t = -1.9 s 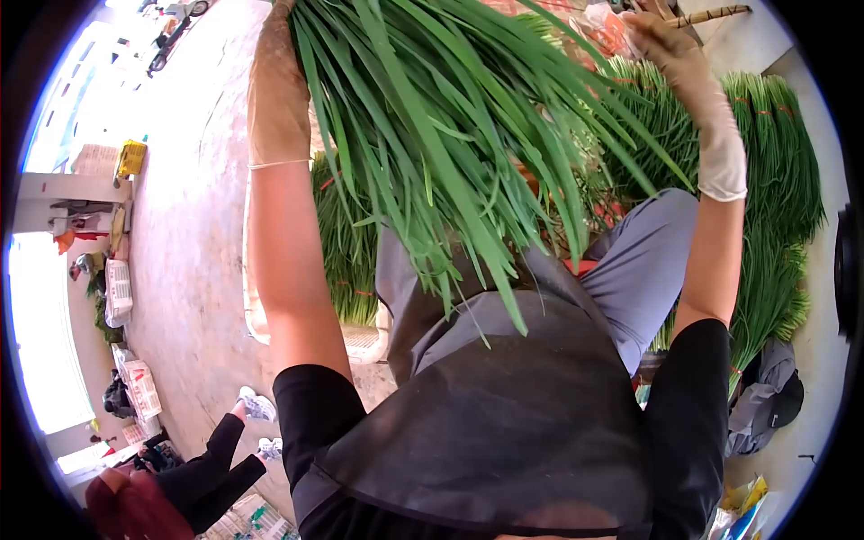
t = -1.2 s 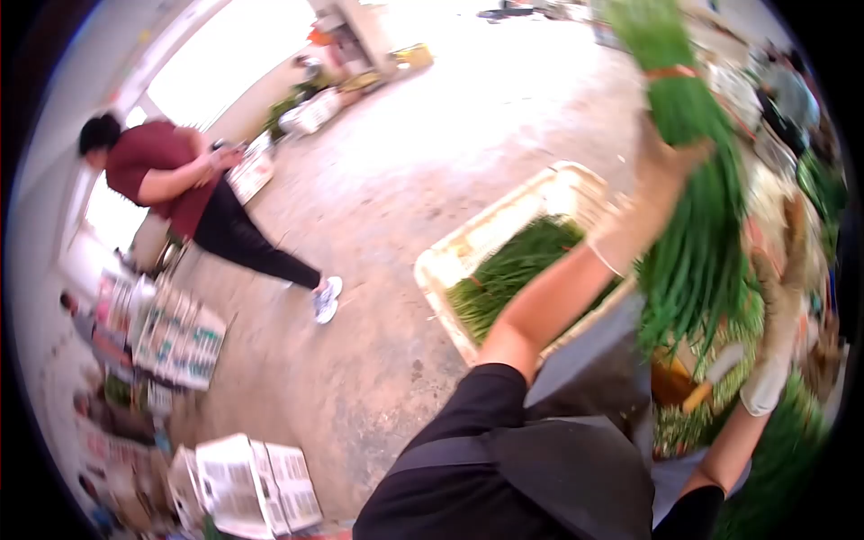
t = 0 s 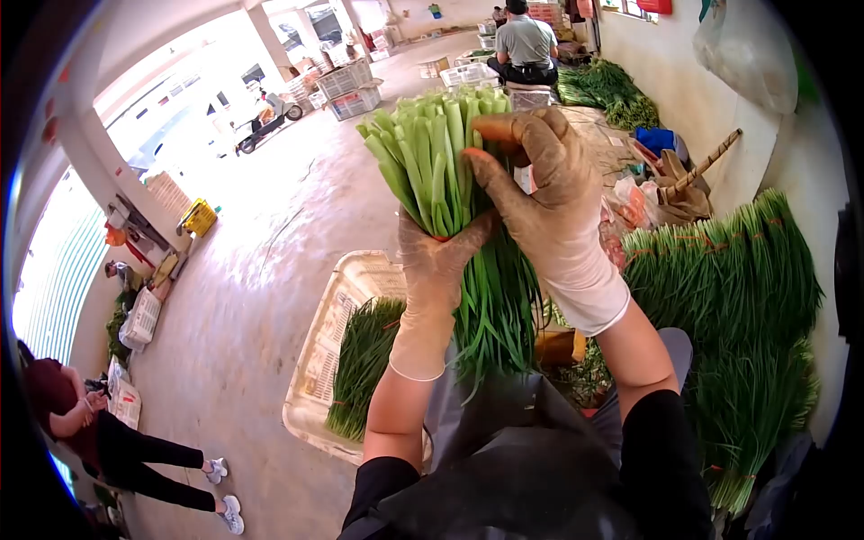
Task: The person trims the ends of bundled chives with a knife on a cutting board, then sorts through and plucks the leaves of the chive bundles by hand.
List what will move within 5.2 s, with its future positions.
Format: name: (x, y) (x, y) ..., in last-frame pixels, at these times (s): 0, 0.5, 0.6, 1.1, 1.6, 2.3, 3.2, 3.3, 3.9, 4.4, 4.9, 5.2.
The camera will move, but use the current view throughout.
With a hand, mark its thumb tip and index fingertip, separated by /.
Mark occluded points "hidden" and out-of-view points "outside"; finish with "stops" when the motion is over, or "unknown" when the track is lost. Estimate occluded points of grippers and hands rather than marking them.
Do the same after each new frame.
chive bundle tied with a red band: (466, 229) (468, 229) (471, 223) (483, 226) (467, 226) (427, 251) (516, 240) (505, 235) (439, 249) (466, 249) (454, 289) (445, 295)
left hand: (492, 218)/(452, 174) (508, 225)/(442, 182) (509, 221)/(438, 180) (512, 221)/(460, 181) (497, 229)/(441, 175) (457, 238)/(403, 206) (513, 194)/(513, 175) (487, 164)/(483, 156) (353, 144)/(362, 132) (382, 179)/(380, 162) (369, 214)/(379, 214) (359, 239)/(370, 231)
right hand: (472, 157)/(486, 131) (514, 143)/(516, 102) (503, 172)/(500, 124) (553, 157)/(550, 122) (534, 200)/(552, 199) (561, 296)/(559, 268) (564, 161)/(582, 100) (514, 273)/(546, 183) (602, 261)/(600, 244) (466, 278)/(478, 263) (563, 366)/(564, 362) (596, 286)/(596, 266)

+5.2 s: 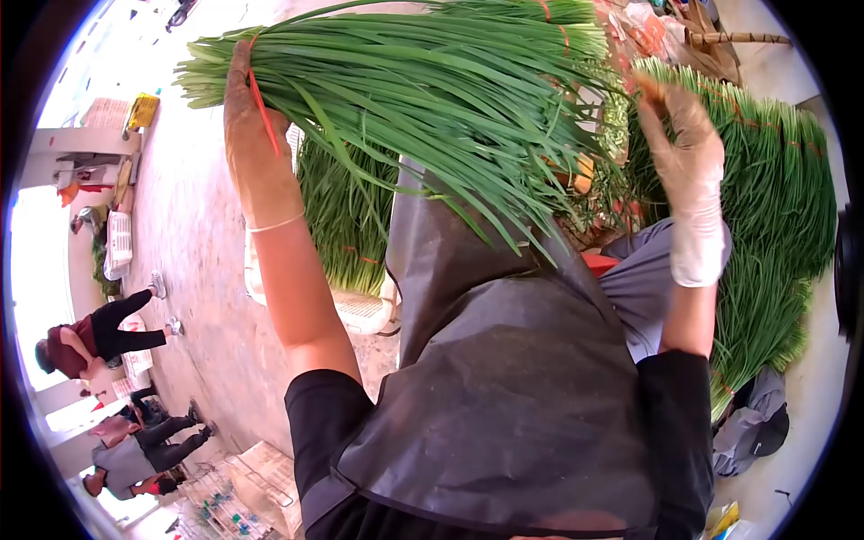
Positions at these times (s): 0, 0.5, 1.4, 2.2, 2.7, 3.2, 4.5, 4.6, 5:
chive bundle tied with a red band: (391, 101) (414, 91) (456, 137) (466, 188) (490, 183) (483, 176) (480, 162) (477, 165) (468, 164)
left hand: (241, 57)/(263, 40) (250, 29)/(280, 23) (325, 67)/(348, 72) (335, 164)/(358, 152) (457, 179)/(433, 123) (447, 150)/(441, 142) (462, 176)/(447, 142) (449, 177)/(435, 152) (442, 166)/(439, 144)
right hand: (635, 111)/(637, 83) (476, 122)/(480, 82) (525, 159)/(529, 140) (559, 189)/(548, 123) (518, 105)/(514, 81) (595, 157)/(592, 120) (484, 179)/(482, 159) (491, 178)/(491, 161) (496, 178)/(492, 158)

